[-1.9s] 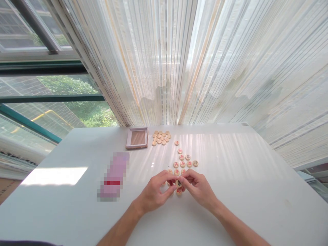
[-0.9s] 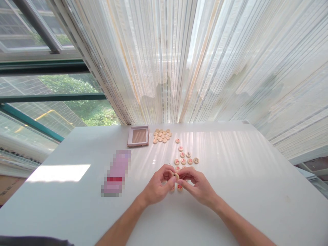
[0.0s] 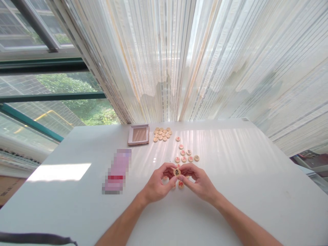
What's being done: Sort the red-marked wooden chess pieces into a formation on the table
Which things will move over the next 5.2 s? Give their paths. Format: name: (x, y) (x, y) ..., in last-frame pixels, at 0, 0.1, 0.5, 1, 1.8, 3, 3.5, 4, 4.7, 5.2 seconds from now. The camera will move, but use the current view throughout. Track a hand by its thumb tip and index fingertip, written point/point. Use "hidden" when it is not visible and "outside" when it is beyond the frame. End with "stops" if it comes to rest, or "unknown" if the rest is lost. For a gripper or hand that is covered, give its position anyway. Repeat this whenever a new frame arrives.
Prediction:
left hand: (178, 177)/(178, 168) (177, 177)/(178, 168) (178, 180)/(181, 172) (179, 181)/(182, 171) (178, 180)/(181, 171) (176, 172)/(177, 174) (176, 175)/(179, 168) (179, 179)/(180, 171) (179, 181)/(182, 174) (177, 176)/(178, 168)

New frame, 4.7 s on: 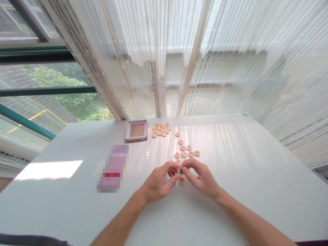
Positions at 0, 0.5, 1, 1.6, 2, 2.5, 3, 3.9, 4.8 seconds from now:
round wooden chess piece with black character: (180, 172) (178, 167) (177, 169) (175, 169) (169, 164) (167, 145) (174, 141) stops
left hand: (179, 177)/(182, 169) (176, 172)/(178, 164) (176, 170)/(177, 166) (177, 171)/(175, 168) (173, 164)/(170, 162) (169, 143)/(169, 142) (175, 144)/(176, 141) (174, 145)/(175, 141) (165, 136)/(167, 131)
right hand: (184, 168)/(181, 169) (182, 171)/(179, 165) (181, 174)/(178, 167) (181, 176)/(177, 171) (185, 170)/(182, 163) (209, 141)/(207, 140) (207, 142)/(205, 141) stops

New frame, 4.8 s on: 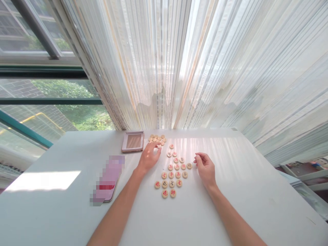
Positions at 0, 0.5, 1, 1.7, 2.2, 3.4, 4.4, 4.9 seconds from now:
round wooden chess piece with black character: hidden hidden (155, 152) (166, 172) (179, 164) (169, 174) stops
left hand: (160, 148)/(162, 143) (153, 159)/(154, 153) (155, 155)/(156, 151) (164, 171)/(167, 168) (160, 167)/(161, 166) (169, 179)/(170, 171) (168, 182)/(171, 173) (166, 177)/(168, 172)
right hand: (197, 155)/(196, 155) (197, 155)/(196, 155) (188, 164)/(186, 160) (169, 176)/(165, 171) (181, 168)/(177, 161) (173, 176)/(170, 172) (176, 174)/(172, 175) (172, 181)/(170, 174)

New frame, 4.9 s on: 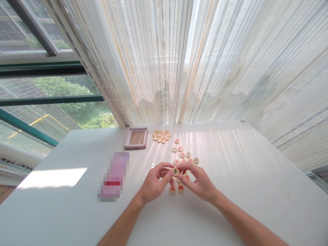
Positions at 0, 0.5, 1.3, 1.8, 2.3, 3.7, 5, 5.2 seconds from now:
left hand: (173, 172)/(175, 167) (176, 175)/(173, 172) (171, 169)/(174, 167) (175, 174)/(176, 166) (177, 179)/(179, 170) (172, 171)/(175, 168) (175, 174)/(177, 167) (177, 176)/(178, 168)

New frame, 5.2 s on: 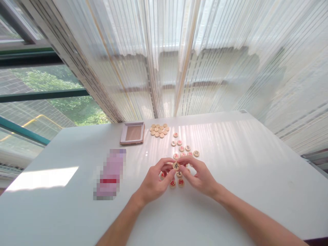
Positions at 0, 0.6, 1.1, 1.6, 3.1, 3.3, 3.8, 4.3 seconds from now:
round wooden chess piece with black character: (176, 166) (177, 171) (170, 163) (160, 154) (174, 150) stops
left hand: (175, 171)/(176, 162) (178, 177)/(179, 169) (170, 167)/(169, 159) (160, 157)/(161, 151) (172, 151)/(175, 149) (173, 151)/(176, 149) (170, 150)/(175, 145) (166, 139)/(167, 130)
right hand: (181, 167)/(177, 164) (178, 169)/(182, 171) (185, 161)/(183, 159) (204, 137)/(202, 136) stops

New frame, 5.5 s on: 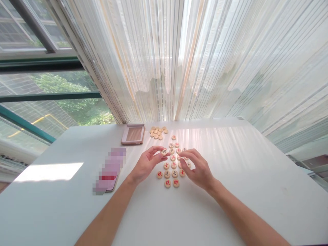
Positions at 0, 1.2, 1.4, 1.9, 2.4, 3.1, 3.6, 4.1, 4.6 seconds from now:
round wooden chess piece with black character: (164, 151) (174, 165) (177, 159) (181, 153) (173, 162) (166, 155) (172, 162) (172, 160) (174, 163)
left hand: (162, 154)/(164, 151) (173, 170)/(168, 168) (166, 160)/(165, 158) (164, 156)/(165, 155) (173, 164)/(173, 162) (167, 159)/(168, 151) (174, 168)/(174, 159) (172, 165)/(173, 157) (173, 168)/(175, 161)
right hand: (183, 161)/(178, 156) (176, 164)/(176, 162) (179, 158)/(178, 157) (180, 158)/(179, 151) (176, 168)/(170, 162) (183, 156)/(179, 153) (177, 163)/(175, 161) (177, 164)/(174, 160) (176, 165)/(175, 162)

